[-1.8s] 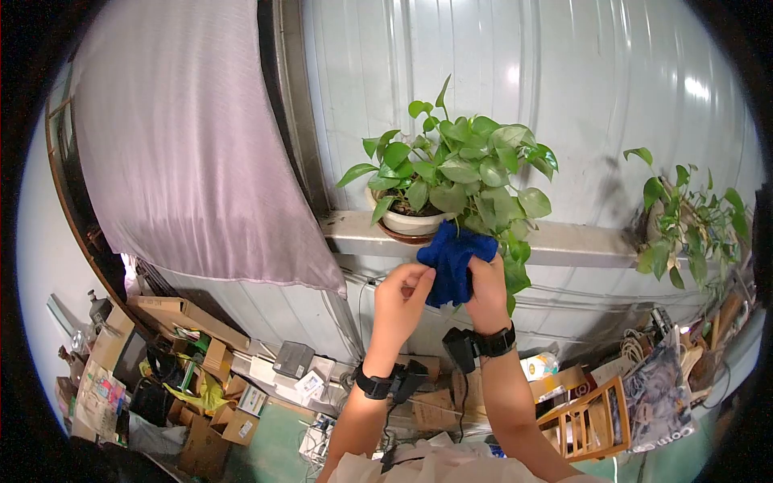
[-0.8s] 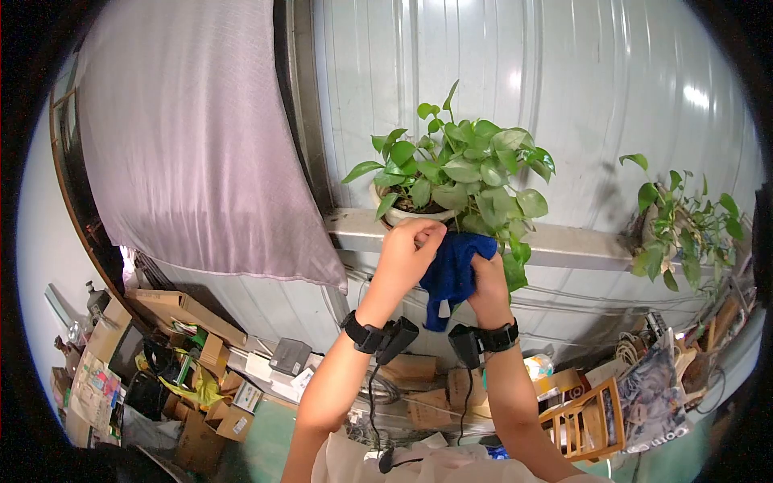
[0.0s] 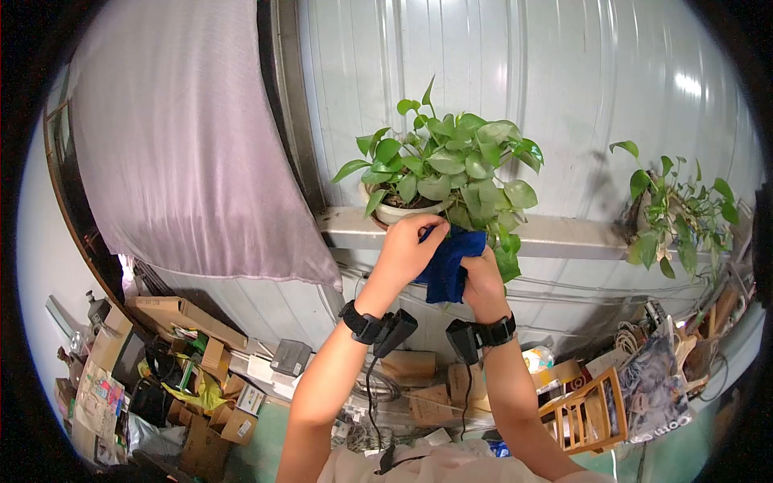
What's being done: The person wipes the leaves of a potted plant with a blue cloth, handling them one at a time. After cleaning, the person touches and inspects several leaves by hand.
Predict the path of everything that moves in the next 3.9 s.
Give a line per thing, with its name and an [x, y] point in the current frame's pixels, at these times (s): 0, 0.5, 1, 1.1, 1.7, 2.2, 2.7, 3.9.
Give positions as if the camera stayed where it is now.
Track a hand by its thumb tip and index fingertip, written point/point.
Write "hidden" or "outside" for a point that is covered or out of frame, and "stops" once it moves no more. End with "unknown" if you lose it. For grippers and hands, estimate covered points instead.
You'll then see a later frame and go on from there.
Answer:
blue cloth: [449, 261] [446, 281] [466, 287] [470, 289] [455, 289] [430, 266] [434, 262] [457, 326]
left hand: [446, 228]/[441, 222] [446, 231]/[439, 228] [439, 252]/[434, 246] [446, 258]/[442, 247] [426, 241]/[431, 246] [412, 267]/[414, 267] [408, 255]/[409, 255] [454, 241]/[459, 241]
right hand: [456, 259]/[452, 232] [455, 269]/[451, 252] [476, 281]/[471, 263] [480, 286]/[478, 265] [461, 288]/[457, 267] [440, 253]/[436, 240] [445, 250]/[438, 234] [457, 337]/[447, 316]

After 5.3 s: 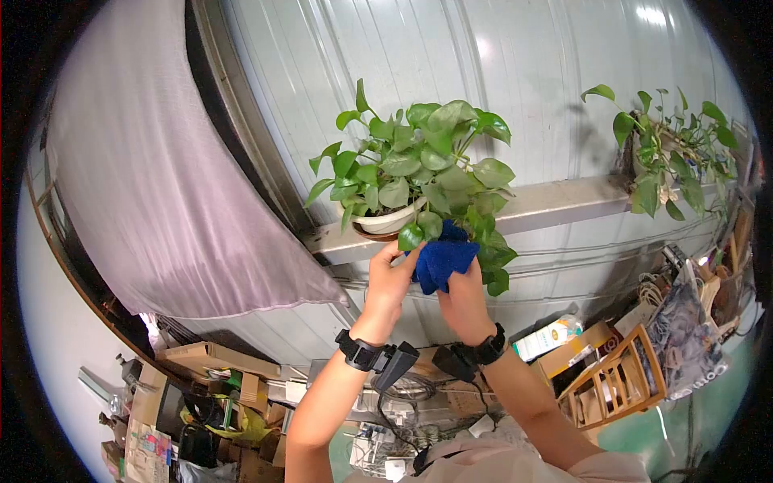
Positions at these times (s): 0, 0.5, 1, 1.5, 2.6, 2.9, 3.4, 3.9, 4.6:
blue cloth: [444, 257] [436, 237] [434, 235] [436, 236] [437, 239] [438, 238] [437, 244] [436, 247] [440, 250]
left hand: [422, 247]/[423, 243] [420, 255]/[422, 247] [423, 257]/[427, 249] [412, 242]/[410, 238] [426, 240]/[423, 227] [423, 238]/[421, 232] [426, 250]/[422, 236] [420, 235]/[414, 229] [424, 228]/[422, 226]
right hand: [443, 267]/[448, 241] [435, 229]/[429, 218] [433, 227]/[429, 217] [437, 222]/[430, 210] [437, 228]/[431, 211] [443, 223]/[439, 213] [440, 238]/[431, 221] [444, 228]/[437, 217] [441, 234]/[437, 222]

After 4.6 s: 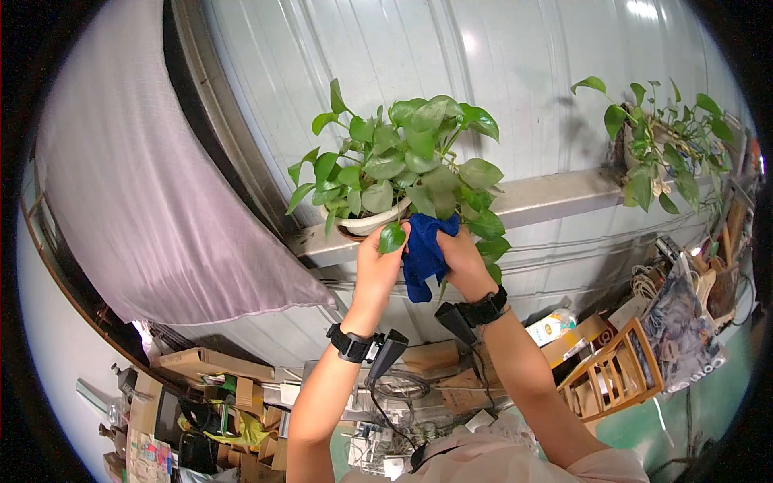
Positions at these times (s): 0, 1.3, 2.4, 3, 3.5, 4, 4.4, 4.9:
blue cloth: [426, 250] [440, 285] [545, 344] [568, 304] [551, 203] [506, 222] [483, 220] [478, 215]
left hand: [409, 229]/[408, 226] [420, 232]/[418, 237] [412, 326]/[415, 327] [459, 268]/[459, 262] [478, 218]/[476, 217] [476, 225]/[476, 228] [474, 239]/[472, 241] [462, 245]/[457, 235]
right hand: [427, 234]/[423, 222] [441, 287]/[434, 262] [574, 331]/[555, 317] [594, 285]/[567, 282] [571, 196]/[550, 182] [502, 226]/[494, 215] [484, 222]/[474, 210] [477, 214]/[467, 195]

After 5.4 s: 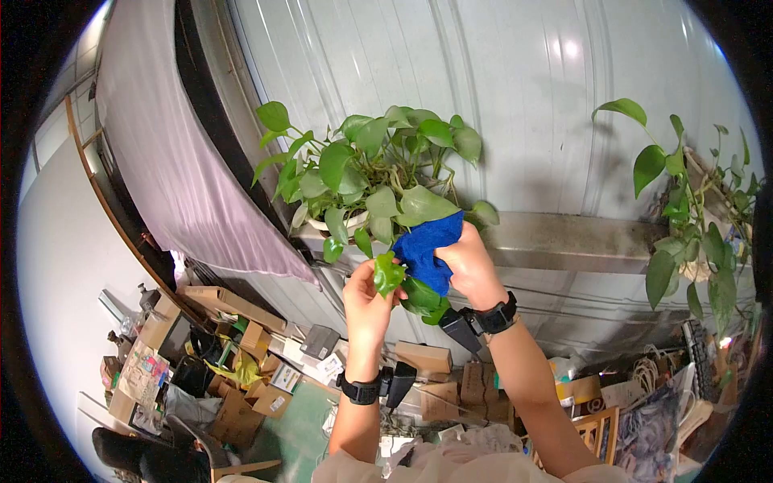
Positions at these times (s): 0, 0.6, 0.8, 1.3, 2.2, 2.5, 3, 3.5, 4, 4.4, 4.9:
blue cloth: [426, 249] [430, 249] [432, 247] [437, 251] [505, 252] [513, 244] [497, 230] [494, 220] [457, 212] [469, 221] [450, 214]
left hand: [395, 275]/[396, 263] [398, 277]/[397, 266] [397, 280]/[397, 268] [392, 278]/[396, 272] [476, 295]/[479, 274] [445, 240]/[443, 224] [429, 217]/[436, 215] [448, 219]/[454, 220] [441, 227]/[450, 229] [441, 229]/[445, 233] [454, 233]/[459, 233]
right hand: [431, 250]/[421, 223] [435, 250]/[425, 224] [431, 245]/[422, 222] [451, 249]/[435, 227] [530, 240]/[504, 220] [547, 234]/[519, 214] [528, 201]/[495, 196] [512, 196]/[487, 189] [462, 217]/[442, 191] [466, 222]/[450, 194] [447, 207]/[440, 191]

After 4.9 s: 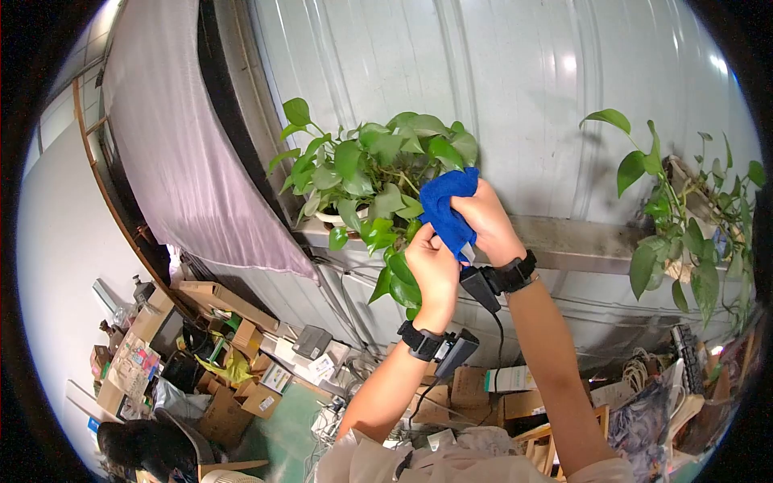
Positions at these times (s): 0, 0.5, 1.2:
left hand: [451, 225]/[456, 226] [433, 233]/[441, 233] [424, 236]/[428, 231]

